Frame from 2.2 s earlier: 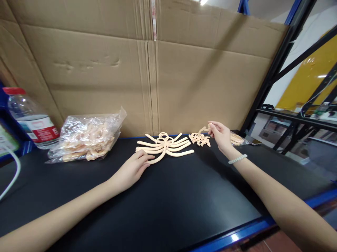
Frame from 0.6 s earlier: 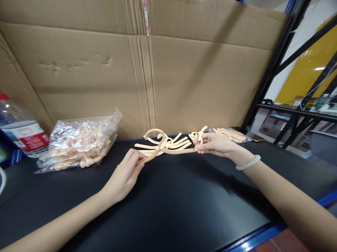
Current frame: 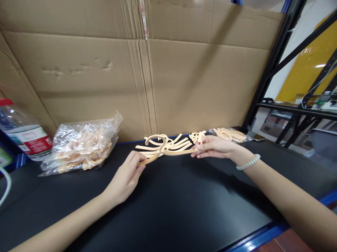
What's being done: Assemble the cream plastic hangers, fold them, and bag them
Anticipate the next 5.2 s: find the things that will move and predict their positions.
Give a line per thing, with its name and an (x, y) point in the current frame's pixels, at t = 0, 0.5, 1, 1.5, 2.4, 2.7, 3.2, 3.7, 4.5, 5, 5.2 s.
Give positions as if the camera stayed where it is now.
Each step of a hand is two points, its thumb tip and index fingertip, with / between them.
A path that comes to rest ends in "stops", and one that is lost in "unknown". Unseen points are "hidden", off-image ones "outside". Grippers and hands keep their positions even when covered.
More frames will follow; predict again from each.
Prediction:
cream plastic hanger body with hook: (162, 152) (162, 152) (160, 152) (156, 147) (167, 171) (167, 169) (169, 168) (164, 173) stops
small curved cream hanger arm piece: (200, 139) (200, 138) (200, 136) (201, 136) (210, 161) (212, 161) (214, 161) (213, 165) stops
left hand: (144, 164)/(146, 165) (144, 164)/(147, 164) (144, 164)/(147, 164) (146, 164)/(150, 159) (143, 178)/(142, 184) (144, 178)/(143, 183) (136, 180)/(136, 184) (126, 188)/(125, 190) (134, 163)/(141, 157) (135, 164)/(143, 159) (138, 163)/(143, 159)
right hand: (195, 149)/(197, 147) (194, 149)/(199, 147) (191, 149)/(197, 146) (189, 144)/(193, 145) (209, 161)/(210, 159) (210, 162)/(212, 161) (212, 163)/(213, 161) (212, 165)/(217, 163) (211, 137)/(213, 140) (212, 142)/(209, 140) (209, 144)/(204, 141)

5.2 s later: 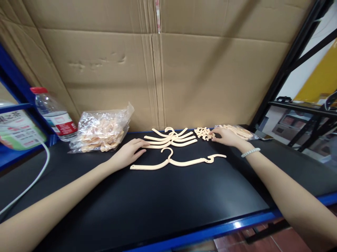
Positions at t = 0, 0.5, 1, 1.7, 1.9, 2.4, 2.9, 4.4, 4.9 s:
cream plastic hanger body with hook: (172, 142) (172, 142) (171, 141) (169, 136) (166, 133) (167, 134) (169, 136) stops
small curved cream hanger arm piece: hidden (210, 134) (210, 127) (202, 129) (200, 126) (210, 126) (207, 129) (203, 129) (206, 128)
right hand: (212, 138)/(209, 135) (210, 138)/(207, 138) (210, 125)/(208, 127) (203, 125)/(202, 128) (200, 129)/(201, 130) (198, 134)/(200, 135) (198, 136)/(202, 137) (196, 139)/(200, 139) (194, 138)/(199, 137)

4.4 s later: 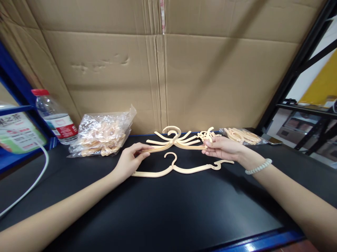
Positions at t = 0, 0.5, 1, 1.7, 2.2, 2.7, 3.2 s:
cream plastic hanger body with hook: (174, 143) (174, 141) (171, 137) (174, 168) (176, 174) (177, 161) (176, 165)
small curved cream hanger arm piece: (210, 134) (212, 132) (212, 131) (223, 157) (222, 167) (222, 161) hidden
left hand: (150, 153)/(152, 150) (150, 152)/(152, 149) (151, 153)/(153, 149) (134, 179)/(136, 185) (141, 184)/(142, 189) (151, 167)/(153, 172) (152, 167)/(157, 172)
right hand: (202, 144)/(206, 144) (200, 143)/(205, 142) (203, 136)/(201, 136) (223, 156)/(219, 155) (219, 167)/(220, 165) (219, 159)/(222, 158) (195, 174)/(193, 165)

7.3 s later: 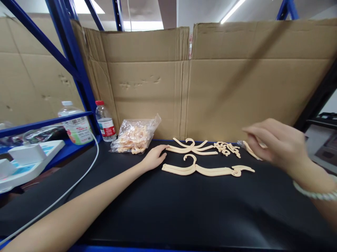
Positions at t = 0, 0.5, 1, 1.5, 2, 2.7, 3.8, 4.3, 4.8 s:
small curved cream hanger arm piece: hidden hidden hidden (236, 142) (229, 134) (234, 142) (230, 144) (233, 140) (231, 143)
right hand: (246, 139)/(244, 136) (243, 148)/(236, 147) unknown

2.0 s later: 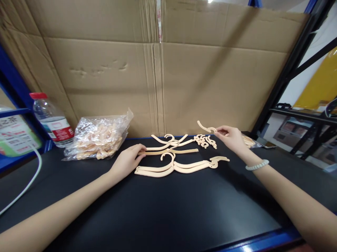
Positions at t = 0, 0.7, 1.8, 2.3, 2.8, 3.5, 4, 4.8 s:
cream plastic hanger body with hook: (170, 150) (168, 146) (168, 146) (167, 144) (167, 144) (168, 145) (167, 137) (167, 150)
small curved cream hanger arm piece: (206, 128) (211, 136) (206, 139) (208, 134) (207, 137) (205, 136) (209, 132) (215, 140)
left hand: (145, 154)/(146, 154) (141, 151)/(143, 152) (139, 150)/(142, 150) (139, 150)/(142, 151) (138, 149)/(141, 150) (138, 150)/(142, 151) (145, 152)/(147, 150) (142, 162)/(137, 164)
right hand: (214, 132)/(214, 132) (200, 146)/(202, 144) (197, 148)/(201, 149) (198, 143)/(201, 143) (199, 144)/(200, 146) (197, 145)/(201, 146) (198, 141)/(201, 141) (215, 132)/(214, 135)

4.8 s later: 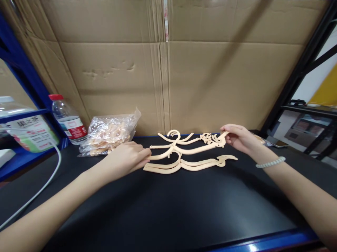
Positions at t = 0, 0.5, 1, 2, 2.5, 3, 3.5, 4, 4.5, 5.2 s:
cream plastic hanger body with hook: (180, 165) (180, 165) (180, 165) (178, 160) stops
cream plastic hanger body with hook: (174, 147) (184, 175) (184, 169) (179, 163) stops
small curved cream hanger arm piece: (225, 157) (225, 157) (225, 157) (219, 151) (218, 151) stops
small curved cream hanger arm piece: (224, 161) (224, 161) (224, 161) (220, 154) stops
small curved cream hanger arm piece: (223, 138) (227, 163) (224, 160) (223, 158) stops
left hand: (151, 158)/(146, 160) (155, 176)/(151, 182) (157, 173)/(154, 178) (176, 193)/(175, 166) (164, 170)/(168, 156) (159, 167)/(167, 161) stops
right hand: (223, 130)/(221, 133) (230, 159)/(229, 159) (225, 157)/(224, 155) (192, 169)/(184, 158) (193, 168)/(185, 159) (192, 168)/(184, 159) (190, 165)/(184, 157) (222, 139)/(219, 137) (218, 139)/(215, 141) (223, 141)/(213, 141)

